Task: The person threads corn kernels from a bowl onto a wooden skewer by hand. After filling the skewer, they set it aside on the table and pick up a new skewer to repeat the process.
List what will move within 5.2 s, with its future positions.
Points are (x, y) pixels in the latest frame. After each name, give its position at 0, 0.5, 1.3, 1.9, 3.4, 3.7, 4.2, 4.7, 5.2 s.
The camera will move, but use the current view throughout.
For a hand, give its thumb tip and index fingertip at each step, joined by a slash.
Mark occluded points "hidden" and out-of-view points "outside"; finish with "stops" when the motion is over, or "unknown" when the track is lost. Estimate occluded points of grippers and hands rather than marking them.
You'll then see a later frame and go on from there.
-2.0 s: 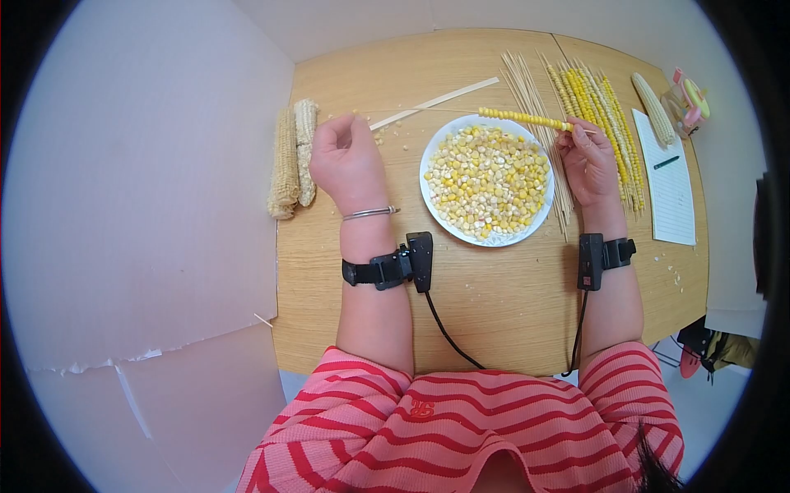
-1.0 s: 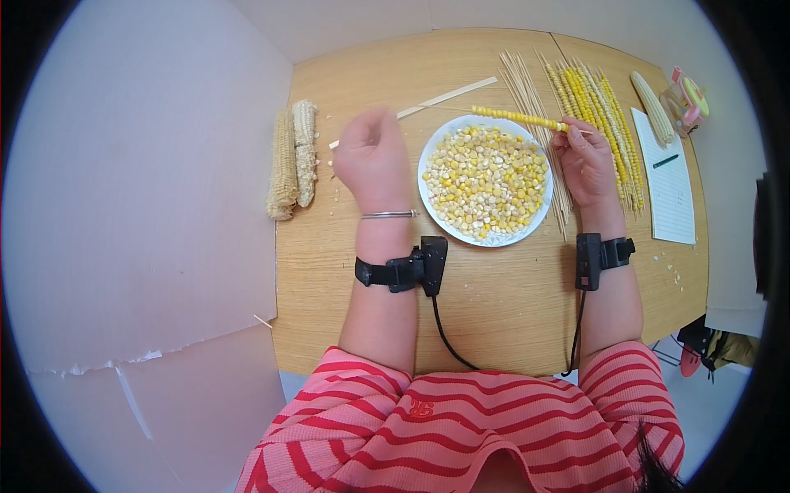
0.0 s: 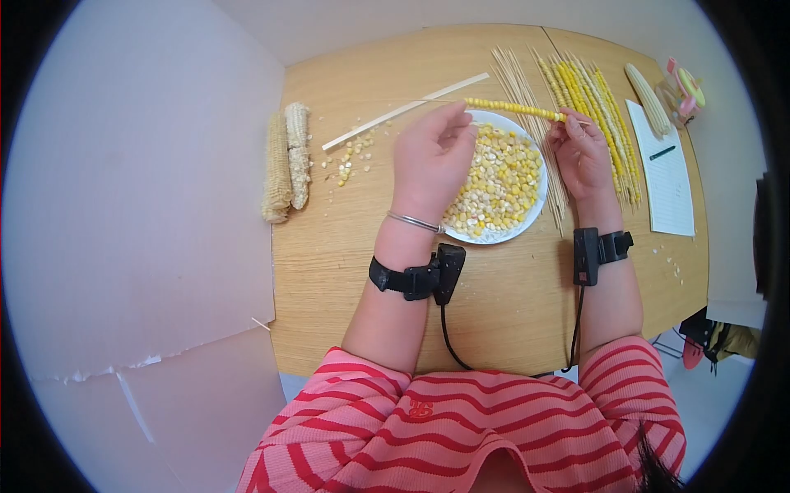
left hand: (471, 129)/(461, 108) (490, 154)/(486, 136) (492, 180)/(493, 173) (469, 149)/(465, 141) (356, 117)/(347, 113) (355, 117)/(347, 114) (357, 119)/(347, 118) (355, 120)/(350, 119) (358, 119)/(354, 119)

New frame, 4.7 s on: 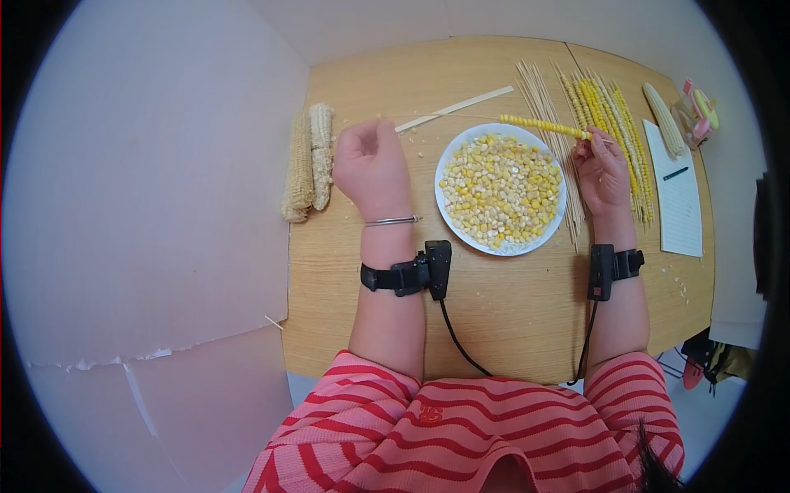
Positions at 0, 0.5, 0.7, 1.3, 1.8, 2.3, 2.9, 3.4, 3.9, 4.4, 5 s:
left hand: (385, 125)/(380, 124) (388, 125)/(384, 125) (390, 123)/(384, 124) (450, 126)/(446, 122) (478, 136)/(474, 129) (483, 169)/(491, 154) (439, 129)/(438, 126) (380, 122)/(371, 115) (380, 123)/(371, 120) (385, 125)/(380, 122) (396, 125)/(392, 119)

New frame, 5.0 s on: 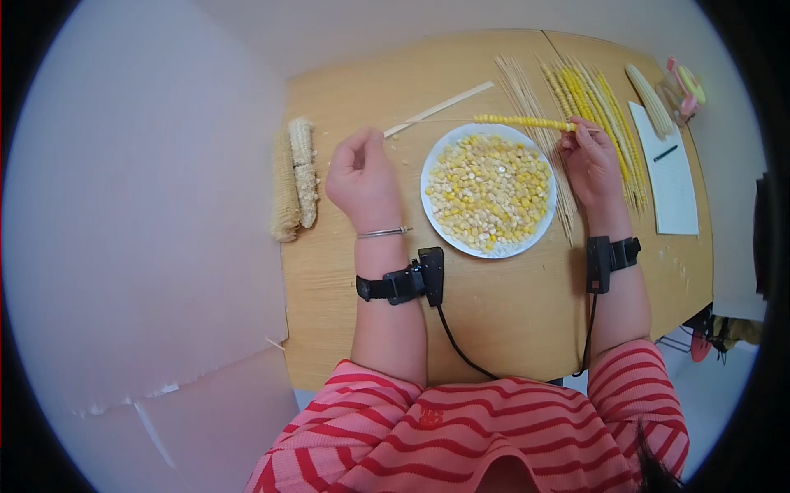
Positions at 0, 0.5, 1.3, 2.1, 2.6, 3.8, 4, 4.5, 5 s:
left hand: (375, 136)/(370, 130) (455, 136)/(447, 118) (443, 165)/(437, 153) (388, 128)/(378, 119) (366, 134)/(357, 125) (363, 138)/(354, 133) (364, 138)/(358, 132) (374, 132)/(365, 119) (458, 139)/(456, 117)

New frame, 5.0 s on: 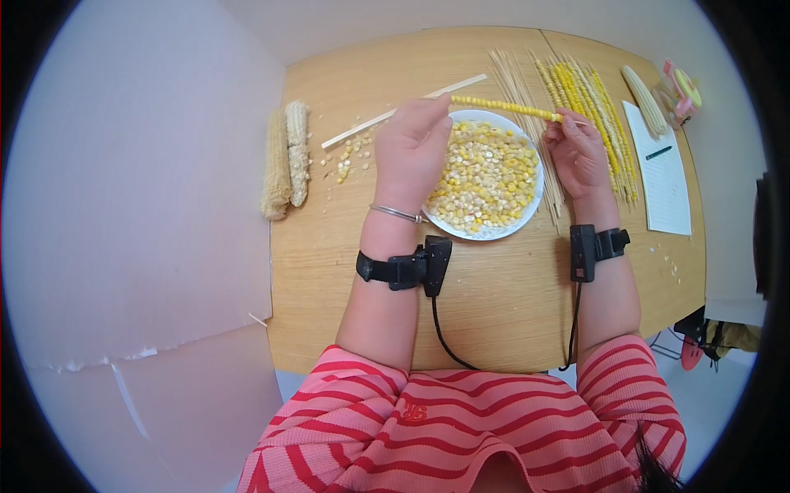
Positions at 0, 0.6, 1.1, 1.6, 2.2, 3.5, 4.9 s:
left hand: (445, 120)/(444, 99) (442, 149)/(443, 132) (421, 134)/(420, 127) (410, 141)/(406, 131) (409, 164)/(405, 158) (353, 112)/(348, 108) (359, 116)/(358, 113)

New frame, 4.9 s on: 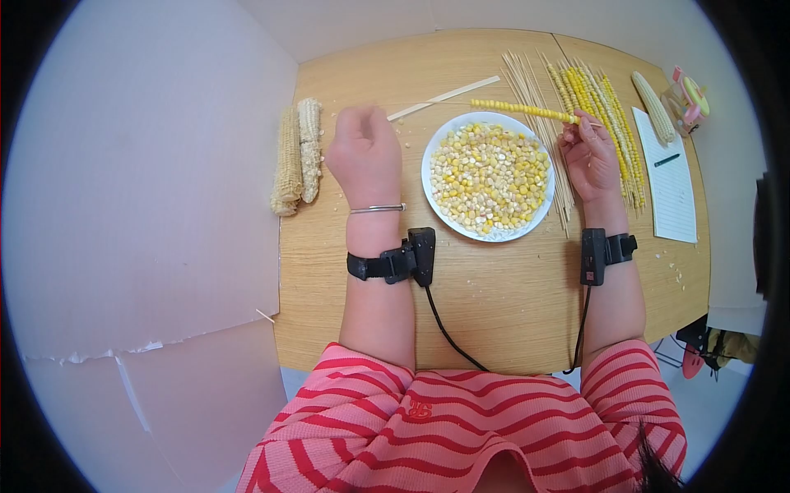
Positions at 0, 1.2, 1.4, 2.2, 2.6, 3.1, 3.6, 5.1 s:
left hand: (375, 114)/(373, 112) (429, 116)/(424, 101) (438, 143)/(439, 134) (382, 111)/(375, 105) (367, 114)/(359, 106) (367, 114)/(358, 108) (363, 118)/(356, 114) (442, 115)/(437, 98)

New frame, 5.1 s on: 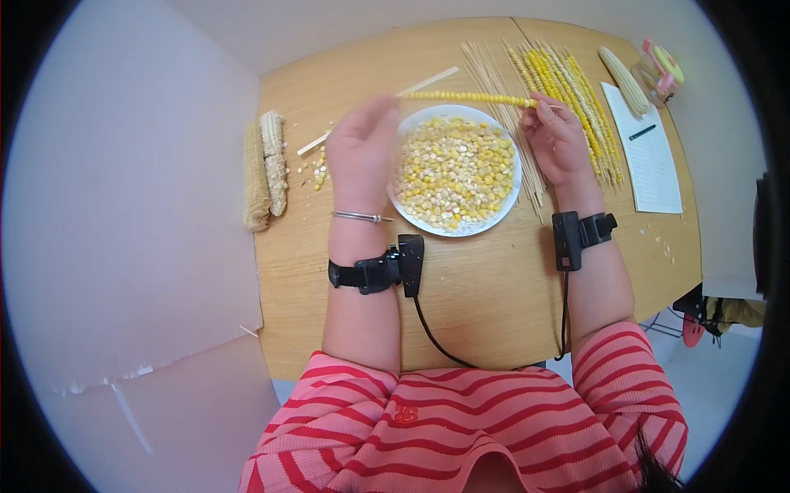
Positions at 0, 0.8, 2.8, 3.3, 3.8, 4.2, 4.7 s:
left hand: (393, 115)/(387, 98) (418, 149)/(416, 141) (322, 121)/(316, 117) (325, 122)/(317, 119) (337, 120)/(330, 116) (387, 115)/(380, 106) (380, 111)/(375, 108)

